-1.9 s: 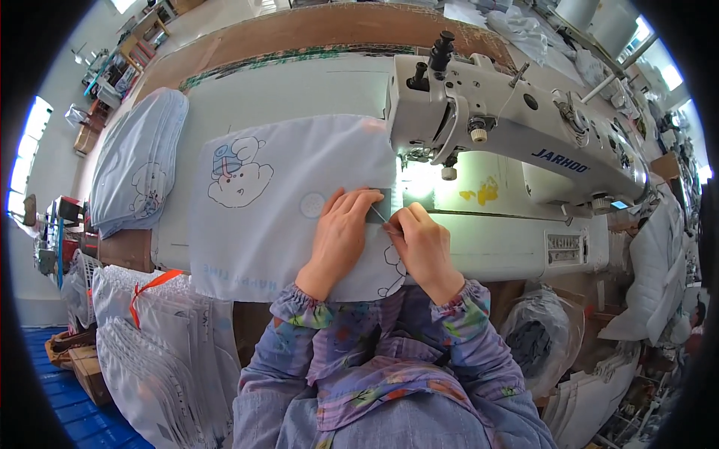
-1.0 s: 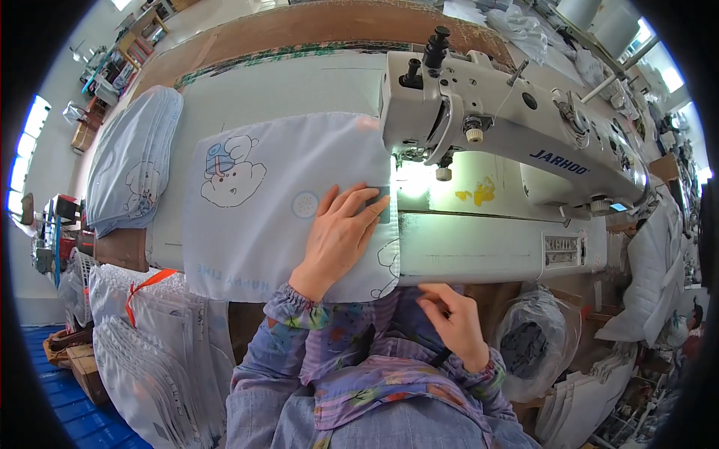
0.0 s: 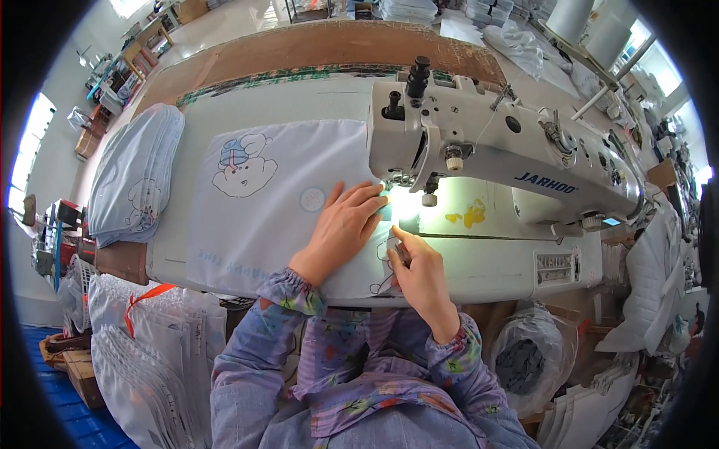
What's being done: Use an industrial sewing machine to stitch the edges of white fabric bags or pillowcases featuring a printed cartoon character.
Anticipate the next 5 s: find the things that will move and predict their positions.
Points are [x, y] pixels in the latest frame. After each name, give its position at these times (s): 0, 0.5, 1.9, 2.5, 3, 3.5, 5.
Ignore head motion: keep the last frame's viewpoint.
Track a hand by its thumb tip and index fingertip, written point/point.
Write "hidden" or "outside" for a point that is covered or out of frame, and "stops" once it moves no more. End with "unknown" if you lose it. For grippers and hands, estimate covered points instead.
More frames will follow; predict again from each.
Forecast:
white cartoon-print fabric cover: [292, 207] [293, 200] [348, 277] [369, 275] [383, 277] [439, 239] [353, 119]
small gray fabric patch: [383, 208] [383, 201] [371, 193] [382, 191] [381, 196] stops
small dark thread snips: [402, 253] [402, 257] [428, 336] [460, 348] [504, 324] hidden hidden
left hand: [377, 217]/[384, 201] [375, 215]/[380, 206] [273, 232]/[269, 219] [378, 221]/[377, 198] [379, 213]/[377, 184] [388, 237]/[388, 211] [365, 206]/[363, 195]
right hand: [392, 251]/[396, 226] [391, 255]/[393, 230] [401, 342]/[398, 317] [434, 353]/[431, 332] [480, 333]/[474, 317] [469, 193]/[477, 171] [463, 180]/[468, 172]

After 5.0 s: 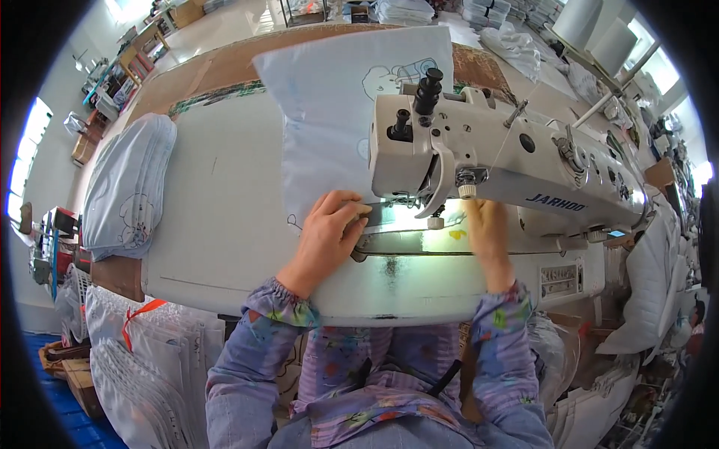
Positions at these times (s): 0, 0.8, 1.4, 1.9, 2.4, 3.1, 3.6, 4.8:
white cartoon-print fabric cover: [354, 129] [354, 147] [352, 140] [357, 131] [358, 133] hidden [117, 418] outside
small gray fabric patch: [380, 214] [376, 214] [375, 207] [373, 194] [376, 198] [91, 343] [171, 436] outside
small dark thread snips: hidden [456, 226] [452, 235] [456, 233] [460, 231] [475, 217] [476, 217] [482, 220]
left hand: [366, 223]/[365, 211] [285, 186]/[274, 188] [298, 182]/[276, 173] [310, 167]/[298, 167] [312, 164]/[300, 161] [72, 343]/[53, 328] outside [135, 378]/[108, 373]
right hand: [469, 194]/[473, 186] [441, 229]/[443, 215] [439, 235]/[445, 224] [442, 231]/[448, 219] [447, 230]/[453, 218] [469, 215]/[472, 205] [459, 215]/[464, 205] [477, 219]/[477, 207]

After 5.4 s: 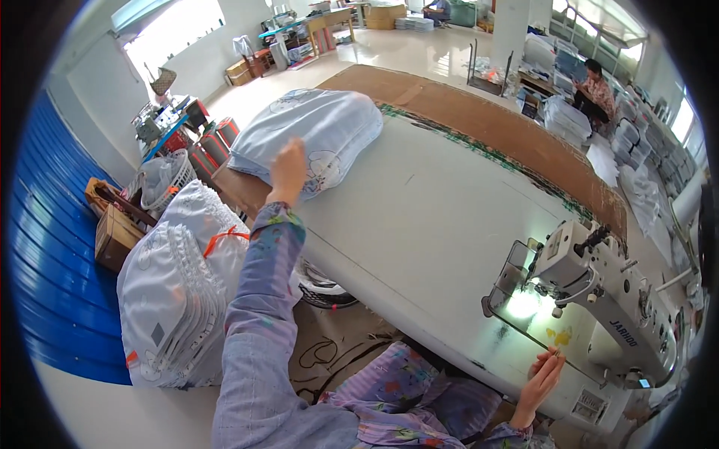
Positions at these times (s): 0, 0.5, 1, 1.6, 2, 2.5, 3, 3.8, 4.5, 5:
white cartoon-print fabric cover: [309, 135] [426, 270] [436, 275] [429, 264] [427, 263] [433, 275] [436, 276] [443, 265] [450, 258] [451, 256]
small gray fabric patch: [157, 333] [157, 333] hidden hidden hidden [482, 317] [481, 311] [495, 301] stops
small gray fabric patch: hidden hidden hidden hidden hidden [503, 320] [502, 311] [512, 302] [514, 299] [517, 297]
small dark thread snips: [548, 359] [497, 327] [502, 342] [510, 337] [515, 335] [521, 331] [504, 374] [505, 346] stops
left hand: [310, 156]/[307, 149] [463, 350]/[472, 339] [489, 310]/[501, 303] [484, 298]/[494, 291] [484, 297]/[494, 289] [487, 304]/[497, 296] [494, 317]/[504, 308] [506, 306]/[514, 298] [509, 303]/[517, 294] [505, 305]/[512, 302]
right hand: [551, 356]/[547, 351] [487, 327]/[499, 307] [498, 342]/[508, 331] outside outside [513, 328]/[514, 331] [494, 365]/[502, 355] [498, 338]/[508, 325] stops

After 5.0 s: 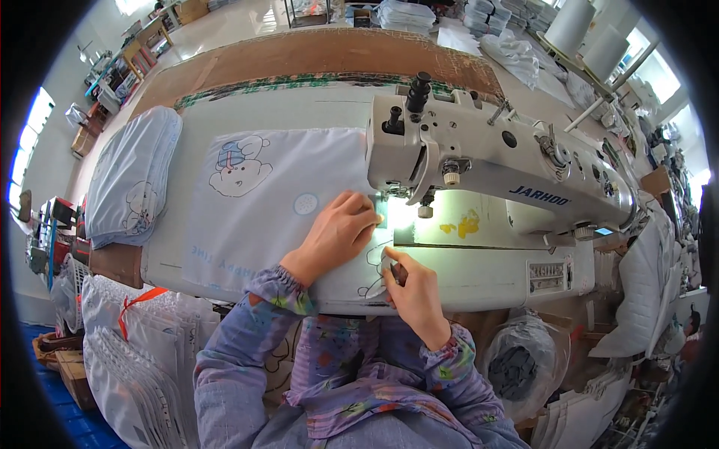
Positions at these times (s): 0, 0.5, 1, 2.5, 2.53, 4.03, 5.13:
white cartoon-print fabric cover: [288, 211] [290, 194] [293, 199] [368, 281] [370, 282] [418, 267] [440, 253]
small gray fabric patch: [380, 213] [380, 199] hidden hidden hidden [370, 202] [378, 213]
small gray fabric patch: [380, 213] [380, 199] hidden hidden hidden [370, 202] [378, 213]
small dark thread snips: [398, 272] [401, 249] [379, 329] [458, 362] [457, 363] [510, 254] [516, 297]
left hand: [370, 228]/[377, 221] [364, 211]/[373, 206] [301, 129]/[294, 123] [379, 225]/[375, 199] [380, 225]/[377, 199] [360, 227]/[365, 215] [383, 253]/[378, 222]
right hand: [385, 269]/[386, 248] [386, 250]/[388, 231] [362, 322]/[363, 289] [433, 372]/[423, 360] [434, 371]/[423, 361] [505, 248]/[511, 221] [500, 292]/[507, 292]

